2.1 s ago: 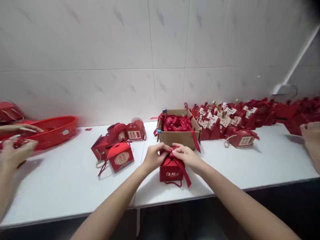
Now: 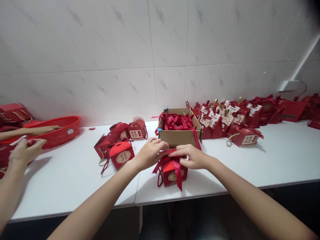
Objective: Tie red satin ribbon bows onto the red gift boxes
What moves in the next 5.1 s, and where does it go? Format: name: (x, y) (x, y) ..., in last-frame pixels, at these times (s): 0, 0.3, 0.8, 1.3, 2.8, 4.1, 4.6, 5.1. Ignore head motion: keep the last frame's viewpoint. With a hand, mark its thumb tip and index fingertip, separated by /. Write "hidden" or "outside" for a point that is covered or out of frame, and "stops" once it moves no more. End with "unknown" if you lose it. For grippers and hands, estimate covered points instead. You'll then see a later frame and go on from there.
red gift box with gold emblem: (173, 171) (172, 170) (172, 172) (172, 171) (175, 169) (172, 158) stops
red satin ribbon: (170, 156) (170, 158) (170, 158) (170, 157) (175, 156) (173, 148) stops
left hand: (166, 151)/(166, 151) (166, 149)/(168, 152) (170, 153)/(167, 158) (171, 153)/(168, 156) (173, 150)/(164, 155) (172, 147)/(162, 150) (172, 149)/(160, 152) (171, 149)/(159, 151)
right hand: (182, 159)/(168, 158) (180, 162)/(165, 163) (180, 162)/(165, 165) (181, 162)/(167, 162) (184, 153)/(184, 155) (175, 143)/(176, 144) (179, 146)/(179, 147) (177, 144)/(178, 143)

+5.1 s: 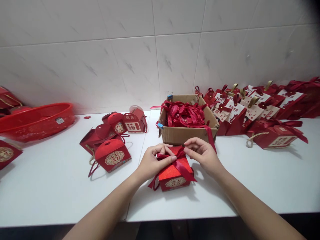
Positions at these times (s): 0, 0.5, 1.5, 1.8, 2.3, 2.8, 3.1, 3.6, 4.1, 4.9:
red gift box with gold emblem: (174, 172) (174, 173) (175, 173) (176, 174) (177, 175) (180, 181) stops
red satin ribbon: (177, 157) (178, 159) (178, 160) (179, 161) (180, 162) (180, 168) (180, 168) (181, 168) (180, 166) (182, 171)
left hand: (176, 157)/(159, 159) (177, 158)/(161, 161) (177, 159)/(161, 161) (179, 162)/(162, 161) (179, 162)/(161, 161) (173, 152)/(178, 160) (171, 152)/(175, 166) (174, 153)/(168, 172) (179, 164)/(167, 164) (182, 170)/(164, 168)
right hand: (184, 150)/(185, 146) (183, 153)/(181, 147) (189, 152)/(187, 147) (188, 156)/(193, 154) (190, 155)/(199, 151) (188, 153)/(191, 152) (188, 152)/(191, 152) (190, 151)/(190, 151) (189, 153)/(188, 153) (186, 158)/(188, 159)

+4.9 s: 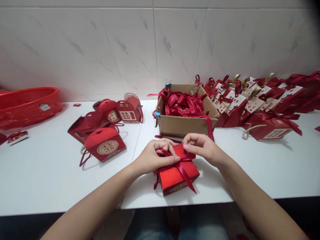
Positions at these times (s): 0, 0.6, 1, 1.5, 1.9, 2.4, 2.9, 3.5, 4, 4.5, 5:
red gift box with gold emblem: (177, 172) (178, 172) (178, 172) (179, 172) (178, 171) (176, 168) (250, 145) (258, 138) stops
red satin ribbon: (179, 161) (177, 162) (177, 158) (178, 159) (178, 158) (175, 154) (260, 133) (266, 125) stops
cardboard box of ribbons: (185, 111) (185, 111) (185, 111) (185, 111) (185, 111) (185, 111) (185, 111) (176, 106) (171, 100) (174, 98) (174, 97)
left hand: (179, 160)/(160, 158) (172, 160)/(170, 159) (171, 152)/(171, 156) (167, 152)/(168, 152) (162, 151)/(163, 152) (154, 143)/(166, 138) (165, 138)/(162, 128) (160, 116)/(147, 108) (159, 114)/(148, 107) unknown
right hand: (183, 147)/(186, 149) (184, 147)/(184, 149) (184, 147)/(183, 149) (182, 150)/(181, 151) (183, 148)/(182, 149) (192, 189)/(178, 137) (253, 152)/(294, 135) (184, 124)/(192, 108) (164, 130)/(163, 122) (174, 120)/(178, 113) (179, 120)/(178, 118)

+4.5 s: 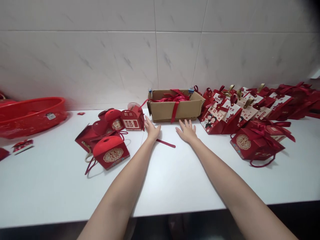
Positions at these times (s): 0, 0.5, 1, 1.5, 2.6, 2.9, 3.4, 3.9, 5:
red gift box with gold emblem: (111, 153) (111, 153) (124, 152) (166, 133) (177, 138) (177, 137) (177, 137) (178, 136) (180, 136)
red satin ribbon: (174, 111) (174, 111) (174, 111) (174, 111) (174, 111) (175, 110) (204, 89) hidden (201, 133)
right hand: (177, 128)/(180, 121) (181, 128)/(180, 125) (183, 127)/(180, 127) (187, 123)/(180, 124) (184, 122)/(180, 117) (175, 114)/(172, 111) (225, 85)/(228, 78) unknown

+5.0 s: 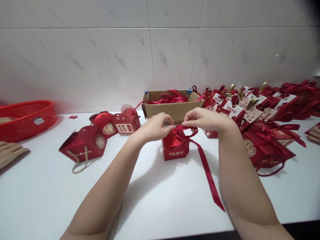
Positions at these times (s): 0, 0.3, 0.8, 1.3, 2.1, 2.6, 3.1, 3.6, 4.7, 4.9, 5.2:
red gift box with gold emblem: (175, 145) (176, 145) (176, 146) (175, 147) (173, 146) (173, 147) (173, 146) (169, 148) stops
red satin ribbon: (199, 147) (199, 147) (200, 147) (199, 148) (195, 145) (186, 137) (187, 139) (186, 145) (190, 154) stops
left hand: (175, 127)/(174, 127) (177, 135)/(175, 135) (175, 133)/(176, 130) (174, 131)/(179, 127) (170, 112)/(166, 106) (174, 137)/(166, 133) (169, 142)/(162, 132) (154, 140)/(155, 135) (153, 141)/(156, 136) (154, 138)/(157, 137) (154, 132)/(152, 135)
right hand: (182, 126)/(188, 130) (186, 129)/(194, 132) (186, 129)/(192, 133) (186, 130)/(191, 134) (175, 116)/(170, 122) (221, 80)/(214, 89) (181, 99)/(179, 103) (163, 126)/(169, 130) (159, 128)/(165, 135) (157, 129)/(160, 136) (156, 129)/(159, 134)

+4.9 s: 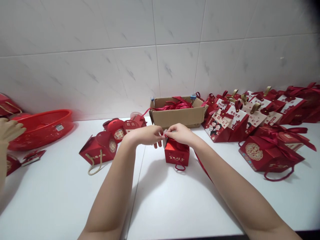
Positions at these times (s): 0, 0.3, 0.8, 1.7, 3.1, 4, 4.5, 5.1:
red satin ribbon: (197, 155) (196, 154) (174, 136) (177, 136) (185, 128) (181, 108) (184, 109) (184, 114)
left hand: (163, 141)/(165, 140) (162, 135)/(161, 138) (131, 95)/(128, 96) (154, 133)/(149, 133) (153, 78)/(153, 84) (179, 97)/(176, 97) (182, 98)/(181, 100) (180, 96)/(177, 99)
right hand: (165, 133)/(168, 139) (164, 133)/(167, 138) (195, 147)/(182, 123) (207, 139)/(209, 141) (194, 98)/(195, 99) (181, 101)/(177, 103) (186, 100)/(180, 105) (187, 99)/(183, 105)

